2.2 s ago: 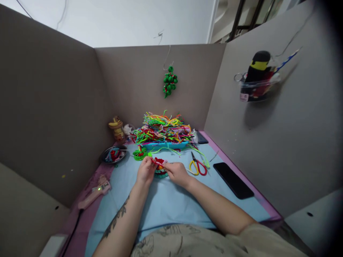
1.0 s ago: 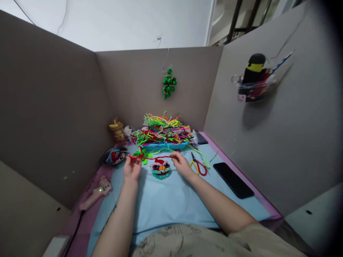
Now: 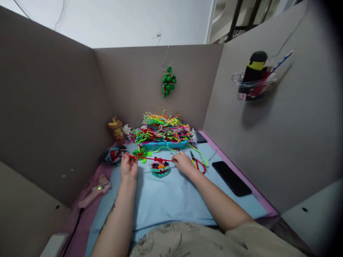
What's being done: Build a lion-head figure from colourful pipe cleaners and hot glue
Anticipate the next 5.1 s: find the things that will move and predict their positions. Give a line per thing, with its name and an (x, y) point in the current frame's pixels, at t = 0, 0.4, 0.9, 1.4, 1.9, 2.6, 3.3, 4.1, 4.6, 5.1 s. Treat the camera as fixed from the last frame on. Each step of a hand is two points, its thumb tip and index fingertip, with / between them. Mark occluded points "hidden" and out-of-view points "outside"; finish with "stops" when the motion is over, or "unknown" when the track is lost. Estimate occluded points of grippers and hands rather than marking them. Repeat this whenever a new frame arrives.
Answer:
red pipe cleaner: (151, 158) (150, 160) (151, 157) (143, 155) (143, 157) (146, 158) (148, 159) (176, 149) (174, 148) (172, 148)
left hand: (127, 153)/(126, 155) (127, 152)/(126, 155) (130, 153)/(130, 149) (157, 160)/(157, 156) (156, 160)/(157, 161) (162, 164)/(164, 164) (165, 169)/(164, 176) (166, 167)/(166, 169) stops
right hand: (175, 160)/(172, 163) (176, 163)/(173, 165) (173, 159)/(172, 161) (167, 161)/(166, 162) (162, 166)/(160, 163) (165, 165)/(164, 168) (164, 166)/(162, 166) (168, 162)/(169, 164) (167, 161)/(168, 163) (165, 164)/(165, 165)

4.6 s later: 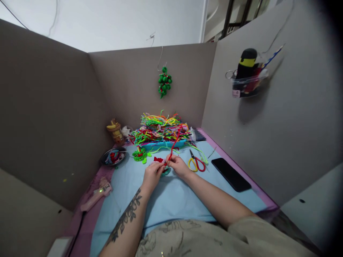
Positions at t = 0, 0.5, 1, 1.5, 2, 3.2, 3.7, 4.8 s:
red pipe cleaner: (173, 148) (171, 148) (175, 149) (176, 152) (178, 175) (160, 162) (161, 166) (163, 165)
left hand: (164, 167)/(167, 166) (166, 167)/(167, 166) (167, 168)/(166, 170) (166, 168)/(165, 170) (160, 163)/(160, 163) (159, 166)/(161, 164) (163, 169)/(161, 167) (164, 170)/(165, 166)
right hand: (166, 161)/(167, 163) (165, 164)/(164, 165) (166, 163)/(165, 163) (167, 162)/(167, 163) (162, 169)/(160, 167) (164, 167)/(160, 162) (164, 165)/(162, 167) (167, 161)/(167, 165)

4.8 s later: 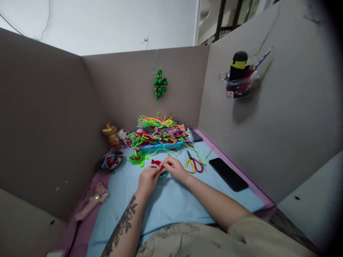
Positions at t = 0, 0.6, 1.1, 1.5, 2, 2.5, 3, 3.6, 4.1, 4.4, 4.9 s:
left hand: (162, 173)/(163, 169) (160, 169)/(162, 170) (161, 172)/(162, 168) (160, 171)/(161, 174) (160, 171)/(161, 170) (161, 168)/(161, 171) (161, 171)/(162, 172) (161, 176)/(164, 175) (155, 166)/(155, 167) (157, 167)/(156, 167) (158, 171)/(159, 167)
right hand: (164, 163)/(164, 167) (161, 167)/(160, 168) (163, 166)/(162, 168) (162, 165)/(160, 167) (162, 163)/(164, 168) (158, 170)/(158, 169) (163, 166)/(164, 169) (163, 177)/(161, 176) (161, 170)/(159, 167) (161, 167)/(162, 172) (163, 169)/(165, 173)

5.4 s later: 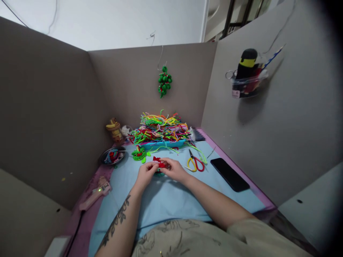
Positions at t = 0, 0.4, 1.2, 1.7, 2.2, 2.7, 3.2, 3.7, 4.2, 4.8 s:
left hand: (158, 165)/(160, 169) (160, 166)/(161, 169) (157, 164)/(159, 166) (162, 165)/(164, 171) (161, 169)/(161, 169) (164, 173)/(165, 173) (157, 163)/(156, 164) (160, 165)/(160, 165) (162, 169)/(163, 166) (164, 170)/(165, 170)
right hand: (161, 169)/(158, 162) (161, 168)/(158, 166) (160, 167)/(158, 163) (161, 163)/(161, 165) (165, 167)/(163, 167) (167, 171)/(165, 171) (167, 161)/(163, 161) (164, 163)/(165, 168) (167, 165)/(169, 168) (167, 166)/(169, 170)

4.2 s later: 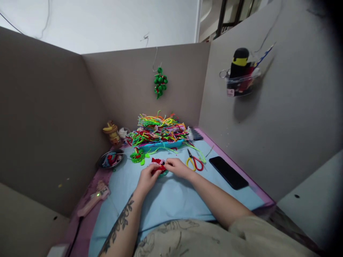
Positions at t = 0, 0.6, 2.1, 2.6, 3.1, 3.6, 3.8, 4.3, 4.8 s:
left hand: (160, 171)/(162, 168) (162, 171)/(164, 172) (160, 173)/(162, 170) (161, 173)/(163, 171) (156, 167)/(157, 165) (155, 167)/(157, 168) (155, 168)/(157, 169) (156, 167)/(155, 158) (156, 167)/(159, 165)
right hand: (166, 166)/(168, 169) (166, 167)/(168, 171) (164, 171)/(161, 170) (164, 175)/(159, 175) (160, 169)/(162, 173) (162, 168)/(163, 171) (162, 170)/(163, 174) (160, 166)/(163, 171) (160, 170)/(163, 175)

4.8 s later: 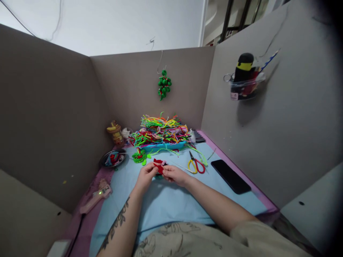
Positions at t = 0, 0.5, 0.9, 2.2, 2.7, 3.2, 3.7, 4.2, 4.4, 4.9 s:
red pipe cleaner: (160, 169) (160, 170) (161, 164) (164, 176) (163, 173) (158, 170) (159, 167) (161, 168) (162, 168) (163, 166)
left hand: (159, 167)/(161, 166) (158, 167)/(160, 168) (160, 166)/(163, 164) (166, 172)/(166, 178) (162, 168)/(164, 175) (157, 165)/(159, 166) (160, 167)/(161, 168) (162, 171)/(161, 168) (163, 171)/(161, 168) (161, 166)/(162, 166)
right hand: (162, 171)/(165, 176) (161, 171)/(164, 176) (162, 166)/(163, 170) (167, 168)/(162, 165) (165, 168)/(164, 171) (162, 177)/(155, 169) (164, 169)/(160, 168) (164, 168)/(163, 169) (163, 168)/(162, 170) (167, 163)/(169, 167)

